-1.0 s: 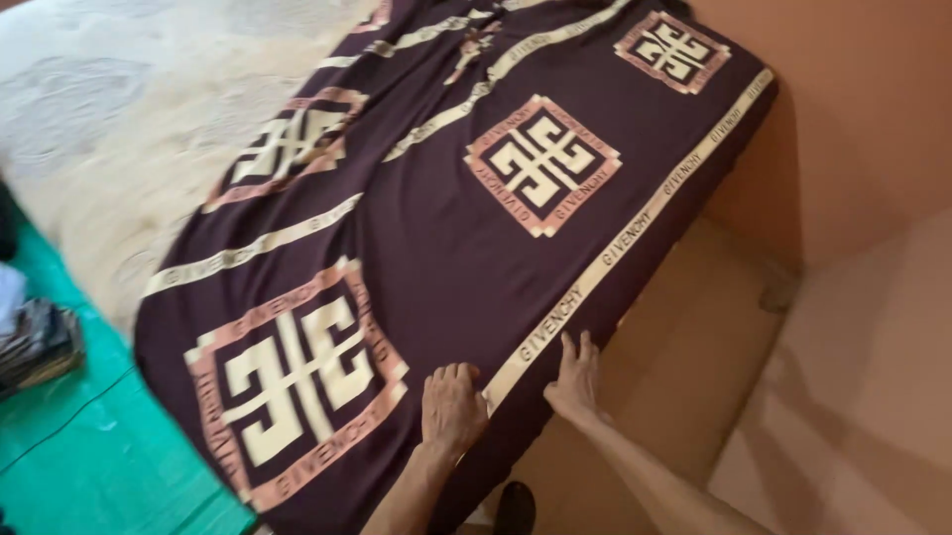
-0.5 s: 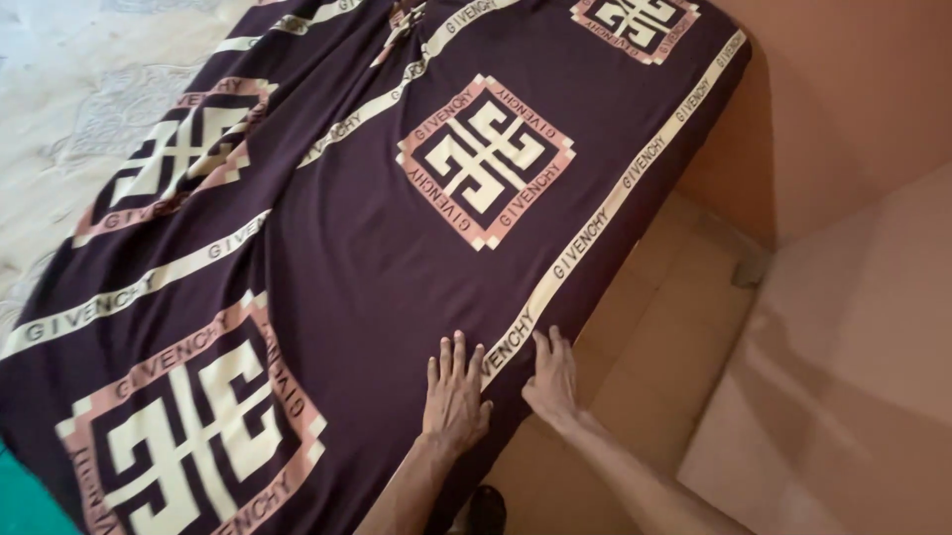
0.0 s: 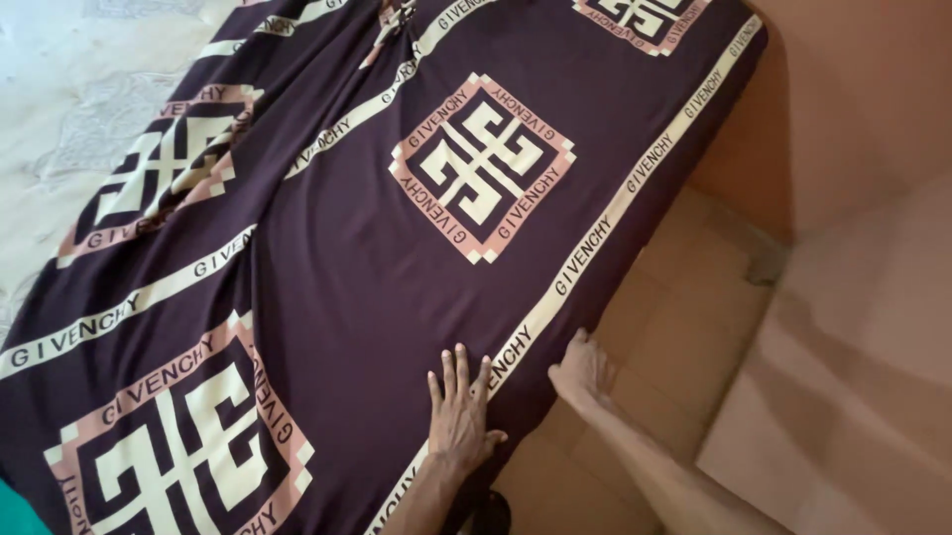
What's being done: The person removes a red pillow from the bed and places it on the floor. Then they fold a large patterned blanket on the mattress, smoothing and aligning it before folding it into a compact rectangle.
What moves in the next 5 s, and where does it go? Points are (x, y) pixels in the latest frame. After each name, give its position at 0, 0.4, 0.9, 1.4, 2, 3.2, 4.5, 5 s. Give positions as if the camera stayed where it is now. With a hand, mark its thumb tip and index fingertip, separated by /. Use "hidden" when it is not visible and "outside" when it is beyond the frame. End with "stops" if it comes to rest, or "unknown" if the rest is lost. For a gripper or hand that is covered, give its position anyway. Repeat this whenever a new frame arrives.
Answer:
dark purple patterned Givenchy blanket: (357, 238) (350, 240) (366, 227) (378, 234) (364, 249) (375, 265) (370, 247) (370, 247)
left hand: (507, 438)/(486, 357) (509, 453)/(488, 356) (455, 496)/(417, 416) outside/(281, 509) outside outside outside outside
right hand: (562, 370)/(578, 336) (560, 349)/(585, 294) (511, 426)/(546, 366) outside/(369, 495) outside outside outside outside

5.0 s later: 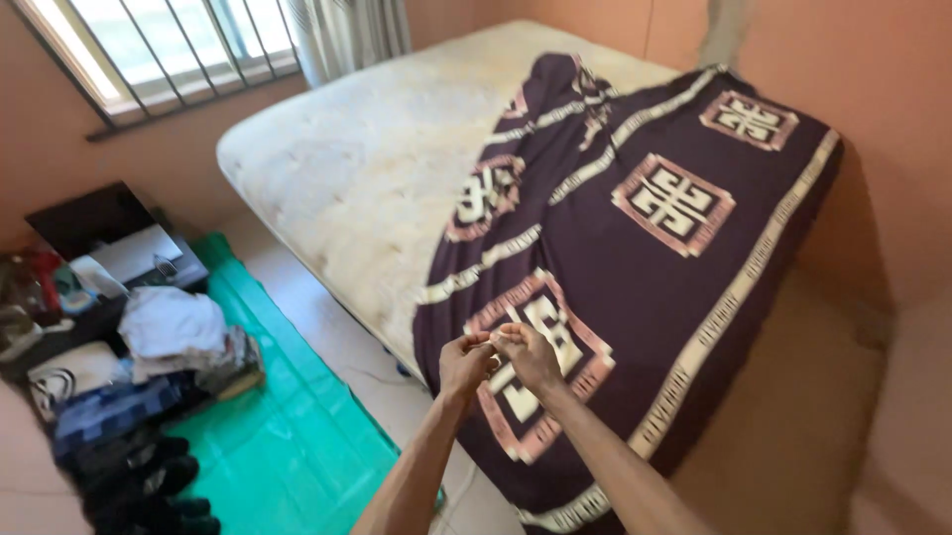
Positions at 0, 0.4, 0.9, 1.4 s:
dark purple patterned Givenchy blanket: (602, 253) (602, 253) (602, 253) (599, 207)
left hand: (494, 349)/(489, 340) (407, 296)/(404, 291) (371, 242)/(369, 243) (366, 179)/(368, 183)
right hand: (492, 340)/(499, 330) (431, 297)/(445, 287) (418, 265)/(424, 253) (434, 253)/(448, 250)

